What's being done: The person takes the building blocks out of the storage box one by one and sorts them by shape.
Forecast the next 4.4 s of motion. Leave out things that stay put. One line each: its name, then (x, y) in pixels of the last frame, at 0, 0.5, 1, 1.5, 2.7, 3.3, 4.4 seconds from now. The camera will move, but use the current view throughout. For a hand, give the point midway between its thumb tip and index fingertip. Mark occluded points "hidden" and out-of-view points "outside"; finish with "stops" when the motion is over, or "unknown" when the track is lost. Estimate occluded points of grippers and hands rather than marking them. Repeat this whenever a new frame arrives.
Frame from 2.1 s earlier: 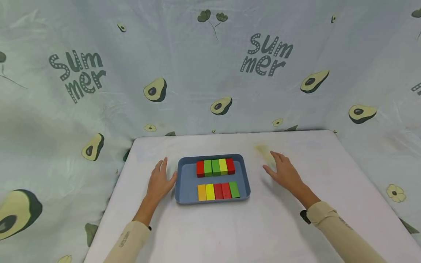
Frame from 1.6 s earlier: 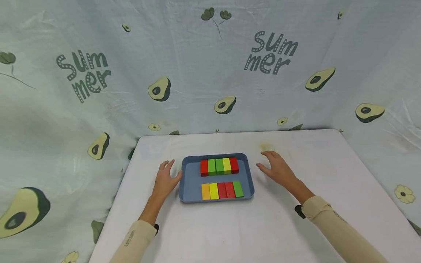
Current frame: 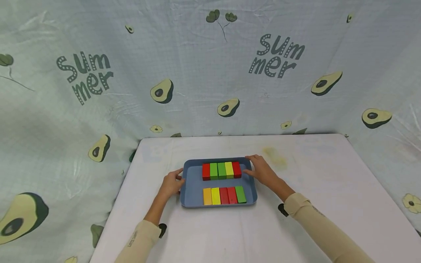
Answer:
red block: (237, 169) (237, 169) (237, 169) (236, 170) (241, 168) (250, 162) (262, 170)
right hand: (241, 165) (237, 167) (234, 167) (234, 169) (240, 169) (249, 164) (261, 170)

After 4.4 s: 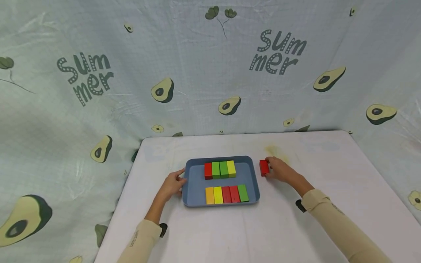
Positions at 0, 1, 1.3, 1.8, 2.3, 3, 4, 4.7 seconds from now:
yellow block: (232, 169) (232, 169) (232, 169) (232, 169) (232, 169) (232, 168) (239, 164) (258, 158)
right hand: (263, 169) (258, 162) (247, 161) (235, 166) (231, 167) (229, 168) (237, 165) (256, 157)

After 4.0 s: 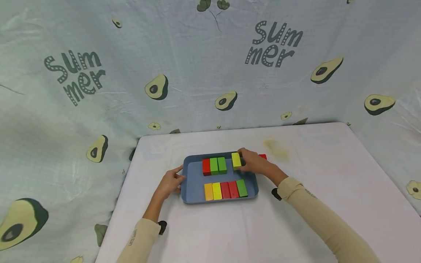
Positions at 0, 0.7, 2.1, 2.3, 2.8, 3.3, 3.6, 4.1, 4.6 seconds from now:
yellow block: (236, 161) (255, 153) (272, 160) (271, 160) (268, 162) stops
right hand: (235, 161) (254, 153) (271, 161) (271, 160) (269, 158) (252, 157) (242, 158) (231, 161) (224, 163)

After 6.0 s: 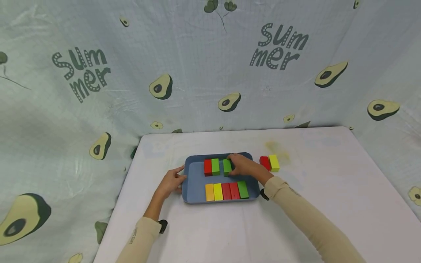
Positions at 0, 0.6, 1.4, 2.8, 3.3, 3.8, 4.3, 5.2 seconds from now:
green block: (228, 167) (241, 159) (275, 154) (284, 159) stops
right hand: (225, 166) (239, 159) (273, 153) (282, 160) (279, 157) (264, 155) (250, 158) (229, 162)

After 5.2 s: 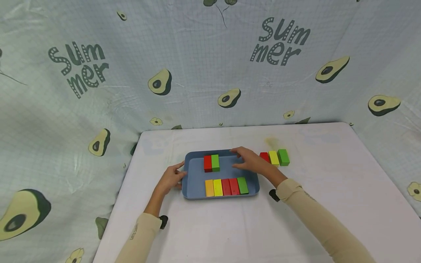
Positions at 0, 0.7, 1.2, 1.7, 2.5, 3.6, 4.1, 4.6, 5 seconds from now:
green block: (216, 163) (216, 163) (216, 163) (215, 164) (219, 165) (237, 157) (246, 155) (254, 154) (264, 154)
right hand: (228, 159) (219, 162) (217, 163) (215, 161) (217, 165) (236, 156) (245, 154) (253, 154) (263, 153)

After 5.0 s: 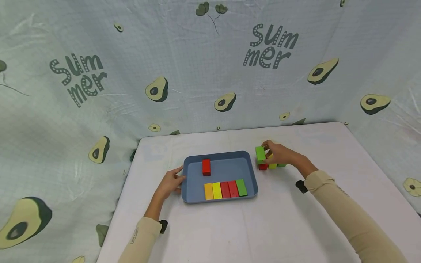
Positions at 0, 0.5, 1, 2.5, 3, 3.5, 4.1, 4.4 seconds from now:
green block: (261, 155) (274, 151) (286, 150) (290, 156) stops
right hand: (260, 154) (272, 151) (284, 150) (284, 156) (279, 158) (286, 157) (285, 157) (276, 153)

